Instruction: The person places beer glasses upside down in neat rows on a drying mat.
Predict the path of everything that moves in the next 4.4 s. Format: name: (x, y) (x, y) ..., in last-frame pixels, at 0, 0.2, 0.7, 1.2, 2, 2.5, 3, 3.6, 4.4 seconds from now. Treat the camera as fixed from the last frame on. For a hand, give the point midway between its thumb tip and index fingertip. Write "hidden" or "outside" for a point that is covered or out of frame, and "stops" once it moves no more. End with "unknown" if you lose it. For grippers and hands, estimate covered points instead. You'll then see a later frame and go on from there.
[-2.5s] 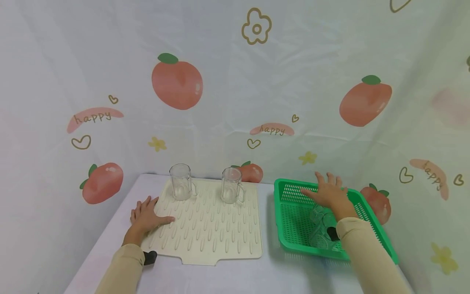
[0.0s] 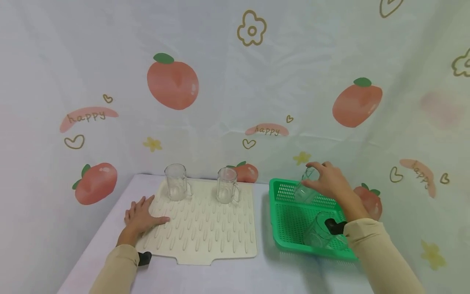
clear glass beer mug: (307, 185) (302, 182) (286, 181) (269, 181) (236, 187) (211, 197) (197, 202) (190, 208) (181, 212)
left hand: (156, 209) (157, 210) (156, 206) (153, 205) (154, 206) (153, 207) (153, 207) (153, 207) (151, 195)
right hand: (304, 175) (300, 172) (287, 171) (271, 171) (244, 178) (222, 189) (212, 197) (204, 204) (194, 207)

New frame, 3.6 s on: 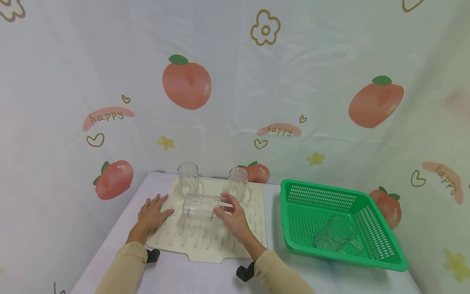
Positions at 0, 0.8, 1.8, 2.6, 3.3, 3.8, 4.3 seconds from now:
clear glass beer mug: (201, 207) (192, 210) (192, 212) (188, 211) (187, 212) (188, 211) (188, 208)
left hand: (166, 204) (165, 193) (181, 201) (178, 198) (180, 201) (175, 189) (158, 195)
right hand: (215, 203) (205, 206) (206, 207) (198, 211) (189, 220) (195, 218) (198, 218)

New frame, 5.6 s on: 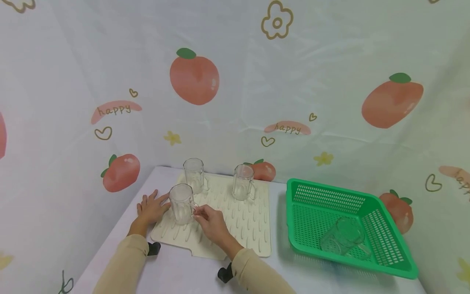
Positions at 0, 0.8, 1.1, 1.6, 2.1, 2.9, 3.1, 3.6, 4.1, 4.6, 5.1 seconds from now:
right hand: (191, 216) (191, 214) (190, 211) (194, 206) (210, 200) (250, 193) (261, 192) (293, 194) (323, 204) (332, 217) (334, 227)

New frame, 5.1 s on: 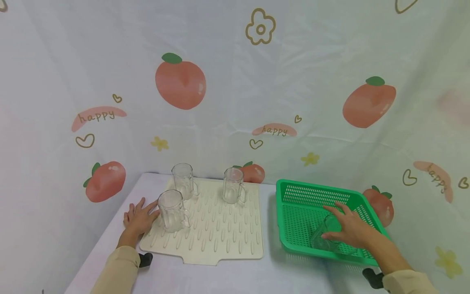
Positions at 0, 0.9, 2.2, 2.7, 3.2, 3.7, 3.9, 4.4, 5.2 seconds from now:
clear glass beer mug: (328, 233) (324, 231) (312, 194) (293, 186) (272, 188) (252, 193) (247, 195) (234, 202) (231, 204)
right hand: (323, 224) (322, 227) (318, 190) (304, 184) (283, 188) (264, 193) (258, 196) (243, 202) (239, 205)

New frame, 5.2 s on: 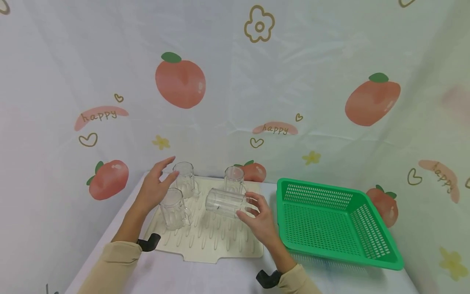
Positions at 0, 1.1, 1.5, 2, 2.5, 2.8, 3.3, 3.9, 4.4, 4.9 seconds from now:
left hand: (173, 166) (218, 202) (215, 202) (219, 204) (222, 209) (220, 206) (188, 172) (153, 178) (152, 190) (154, 204)
right hand: (239, 204) (240, 204) (236, 206) (230, 208) (226, 214) (224, 213) (225, 208) (226, 206) (227, 210) (228, 216)

